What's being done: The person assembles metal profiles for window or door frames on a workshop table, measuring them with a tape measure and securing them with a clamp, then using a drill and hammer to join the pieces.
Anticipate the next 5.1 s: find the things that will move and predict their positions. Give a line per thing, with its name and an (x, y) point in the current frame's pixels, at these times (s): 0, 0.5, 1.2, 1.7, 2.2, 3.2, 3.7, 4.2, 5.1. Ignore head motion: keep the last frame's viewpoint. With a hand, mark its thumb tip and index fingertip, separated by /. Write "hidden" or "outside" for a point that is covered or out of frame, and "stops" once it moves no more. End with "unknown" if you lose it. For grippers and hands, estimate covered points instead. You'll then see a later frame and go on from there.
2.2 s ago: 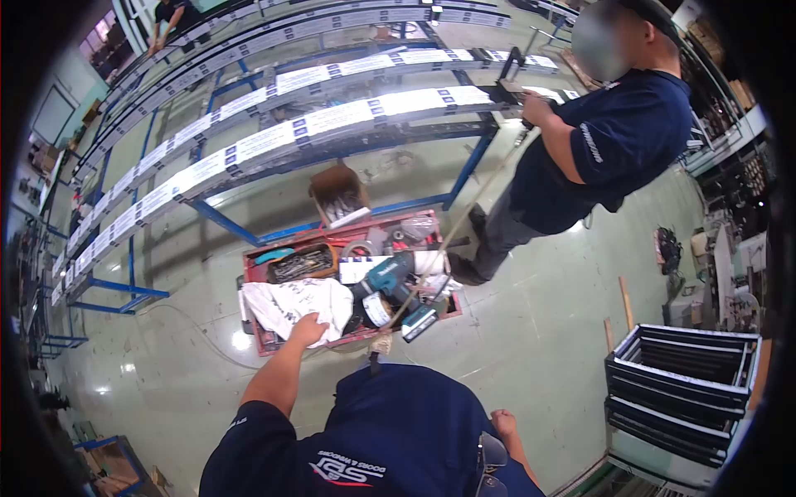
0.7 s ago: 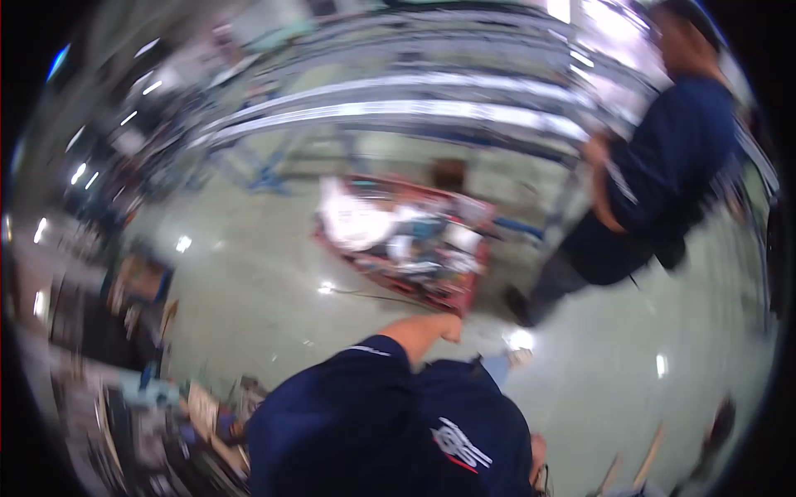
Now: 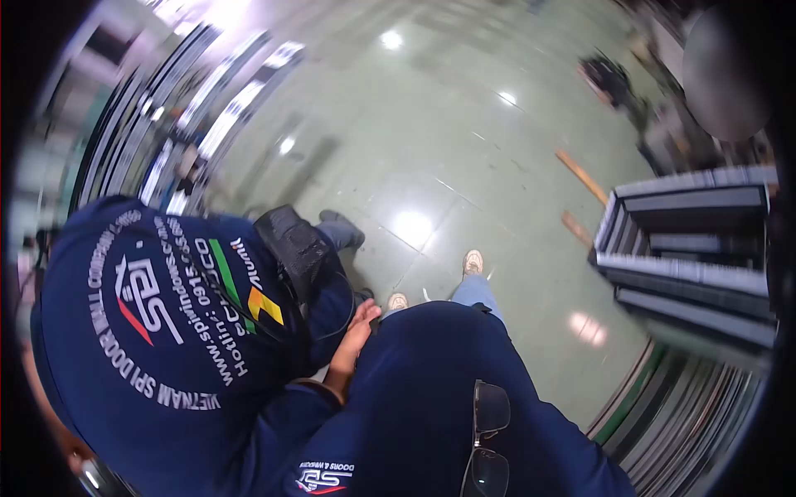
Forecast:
yellow tape measure: hidden (560, 100) (462, 64) (400, 53) (286, 30) (271, 52) (274, 54) (271, 55) (276, 50)
left hand: (372, 319)/(368, 310) (426, 312)/(422, 318) (319, 137)/(312, 144) (323, 172)/(322, 187) (301, 124)/(297, 138) (317, 158)/(316, 170) (333, 172)/(338, 186) (193, 210)/(182, 212) (352, 124)/(354, 138)
right hand: (499, 380)/(499, 376) (544, 94)/(545, 95) (478, 123)/(484, 127) (385, 53)/(389, 56) (287, 35)/(282, 34) (274, 56)/(266, 53) (276, 57)/(267, 58) (275, 57)/(266, 57) (277, 51)/(268, 50)

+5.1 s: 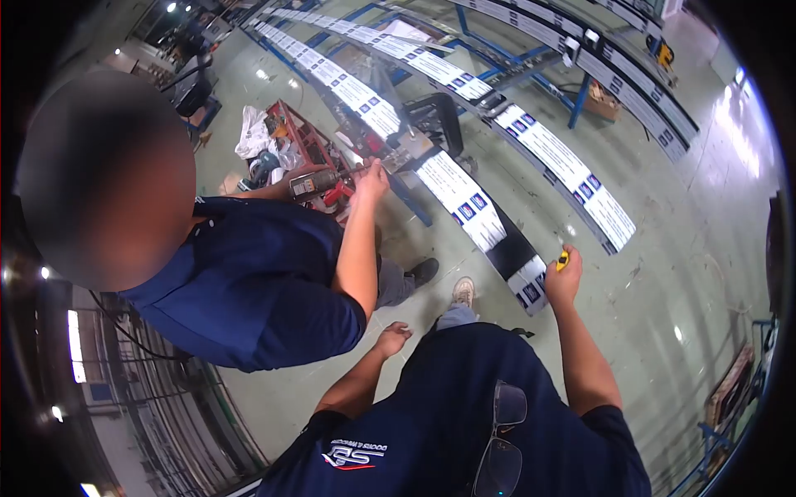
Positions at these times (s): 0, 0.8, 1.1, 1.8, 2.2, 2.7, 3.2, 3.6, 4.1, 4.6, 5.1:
yellow tape measure: (562, 260) (568, 257) (561, 249) (554, 248) (555, 247) (539, 234) (489, 253) (567, 343) (558, 335) (571, 342) (569, 347)
left hand: (412, 331)/(405, 325) (421, 339)/(417, 332) (429, 292)/(427, 282) (398, 169)/(379, 149) (399, 169)/(386, 153) (430, 193)/(413, 169) (476, 241)/(478, 237) (426, 178)/(429, 180) (428, 174)/(423, 186) (425, 172)/(422, 182) (423, 170)/(424, 178)
right hand: (557, 262)/(568, 245) (562, 260)/(572, 240) (552, 249)/(562, 232) (544, 244)/(556, 231) (546, 243)/(558, 230) (525, 235)/(543, 213) (479, 258)/(493, 222) (577, 360)/(578, 357) (569, 345)/(570, 350) (565, 343)/(568, 346) (561, 346)/(563, 350)

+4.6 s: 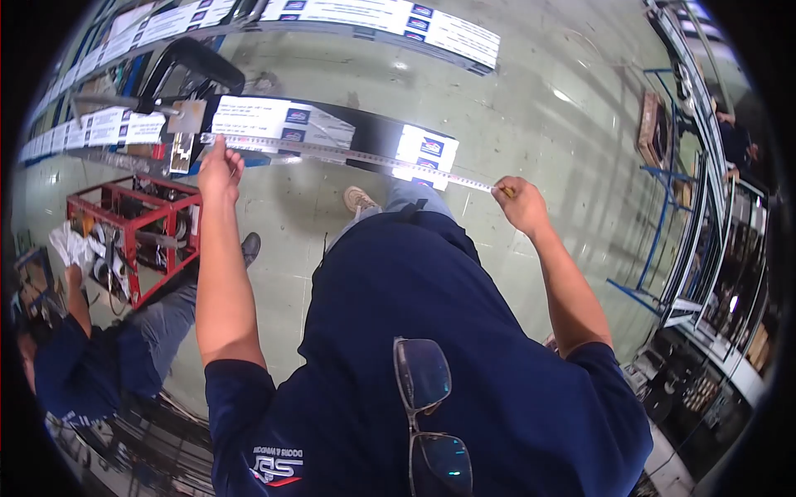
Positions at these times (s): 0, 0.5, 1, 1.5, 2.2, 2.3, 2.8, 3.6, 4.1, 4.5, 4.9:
yellow tape measure: (506, 191) (506, 197) (523, 199) (393, 80) (147, 202) (137, 217) (135, 290) (124, 290) (102, 285) (115, 291) hidden
black-handled hammer: hidden hidden hidden hidden (116, 258) (116, 258) (116, 258) (98, 261) (103, 257) (154, 239) (297, 242)
left hand: (220, 135)/(224, 147) (217, 135)/(225, 140) (228, 149)/(235, 159) (278, 199)/(278, 181) (151, 210)/(148, 185) (141, 222)/(137, 199) (130, 294)/(131, 289) (111, 290)/(115, 283) (90, 283)/(91, 275) (119, 280)/(120, 258) (226, 190)/(206, 148)
right hand: (496, 191)/(500, 191) (493, 197)/(496, 197) (516, 199)/(519, 192) (372, 90)/(373, 64) (130, 198)/(139, 173) (122, 211)/(132, 183) (124, 251)/(132, 242) (111, 244)/(115, 239) (117, 254)/(121, 252) (181, 255)/(184, 249) (327, 261)/(331, 248)

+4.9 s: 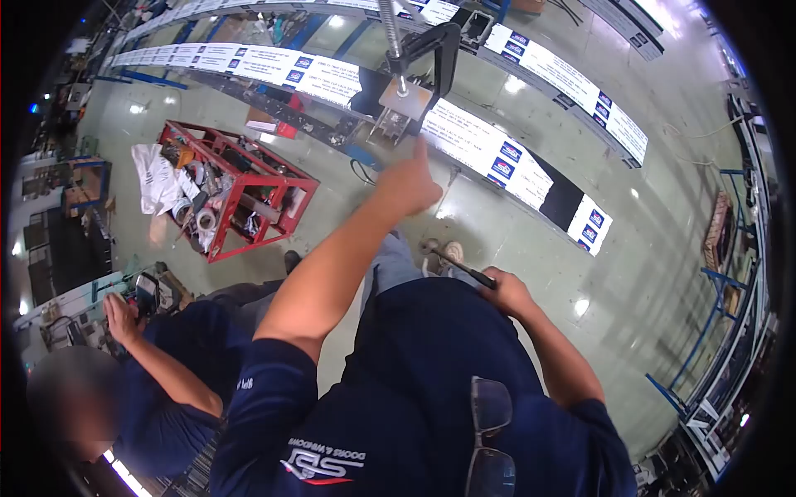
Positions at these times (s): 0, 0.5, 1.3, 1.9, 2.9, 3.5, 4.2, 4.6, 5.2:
yellow tape measure: hidden hidden (362, 175) (360, 174) (357, 173) (357, 172) (347, 177) (396, 245) (536, 292)
black-handled hammer: (460, 265) (516, 226) (401, 179) (424, 189) (403, 180) (407, 187) (514, 169) (546, 72) (549, 66)
left hand: (430, 189)/(415, 139) (400, 153)/(354, 125) (396, 149)/(377, 114) (395, 150)/(375, 120) (395, 151)/(377, 122) (395, 150)/(374, 121) (385, 153)/(362, 112) (380, 202)/(400, 222) (551, 190)/(543, 176)
right hand: (480, 291)/(484, 279) (520, 264)/(512, 263) (407, 186)/(390, 193) (412, 189)/(394, 198) (408, 188)/(391, 198) (402, 192)/(389, 200) (514, 188)/(506, 198) (571, 85)/(579, 84) (569, 198)/(532, 170)

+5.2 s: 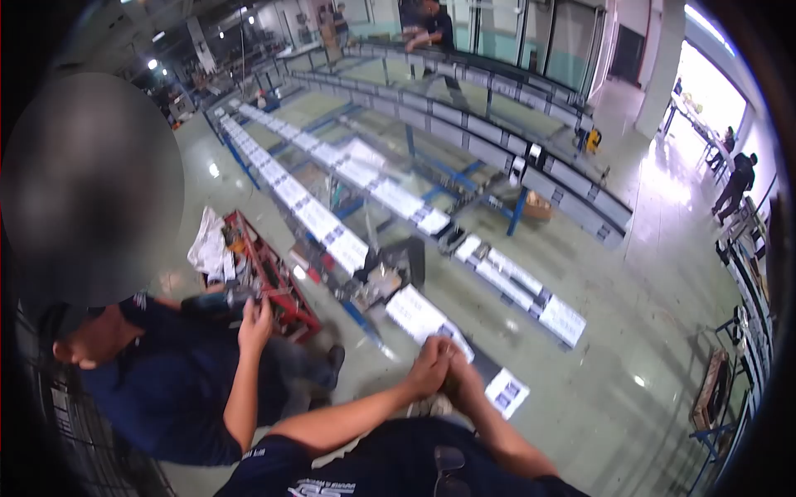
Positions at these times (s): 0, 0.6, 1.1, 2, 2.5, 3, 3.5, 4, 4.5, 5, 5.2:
yellow tape measure: (436, 428) (548, 475) (576, 467) (573, 462) (572, 459) (572, 460) (574, 473) outside outside outside outside
left hand: (449, 351)/(447, 343) (429, 353)/(429, 354) (408, 317)/(408, 323) (407, 315)/(406, 323) unknown
right hand: (455, 355)/(444, 340) (547, 477)/(546, 473) (575, 464)/(576, 468) (571, 460)/(572, 463) (570, 459)/(571, 461) (570, 458)/(571, 460) (572, 469)/(574, 476) (576, 496)/outside outside (565, 493)/(561, 496) (550, 488)/(548, 486)

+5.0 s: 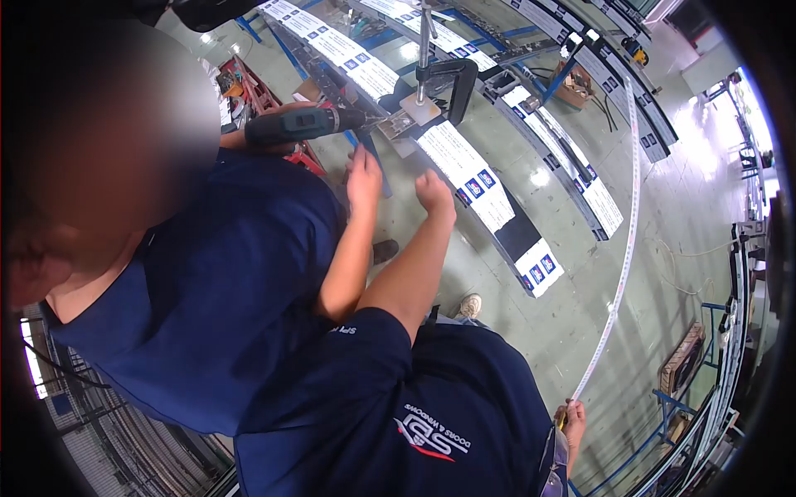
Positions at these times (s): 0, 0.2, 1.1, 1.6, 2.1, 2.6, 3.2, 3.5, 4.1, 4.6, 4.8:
yellow tape measure: (562, 417) (553, 408) (543, 388) (585, 330) (602, 199) (597, 201) (604, 205) stops
black C-clamp: (449, 78) (449, 78) (449, 78) (449, 78) (449, 78) (449, 78) (445, 77) (420, 77) stops
left hand: (429, 170)/(434, 175) (452, 203)/(450, 209) (422, 276)/(417, 276) (368, 336)/(361, 335) (413, 330)/(405, 328) (451, 332)/(441, 327) outside (433, 6)/(401, 15) (432, 11)/(406, 19) (434, 15)/(409, 18) (440, 19)/(409, 18)
right hand: (573, 401)/(567, 403) (562, 391)/(558, 388) (548, 364)/(548, 365) (589, 322)/(593, 306) (596, 209)/(611, 184) (592, 209)/(606, 184) (492, 73)/(493, 65) (460, 48)/(461, 65) (453, 49)/(451, 62) stops

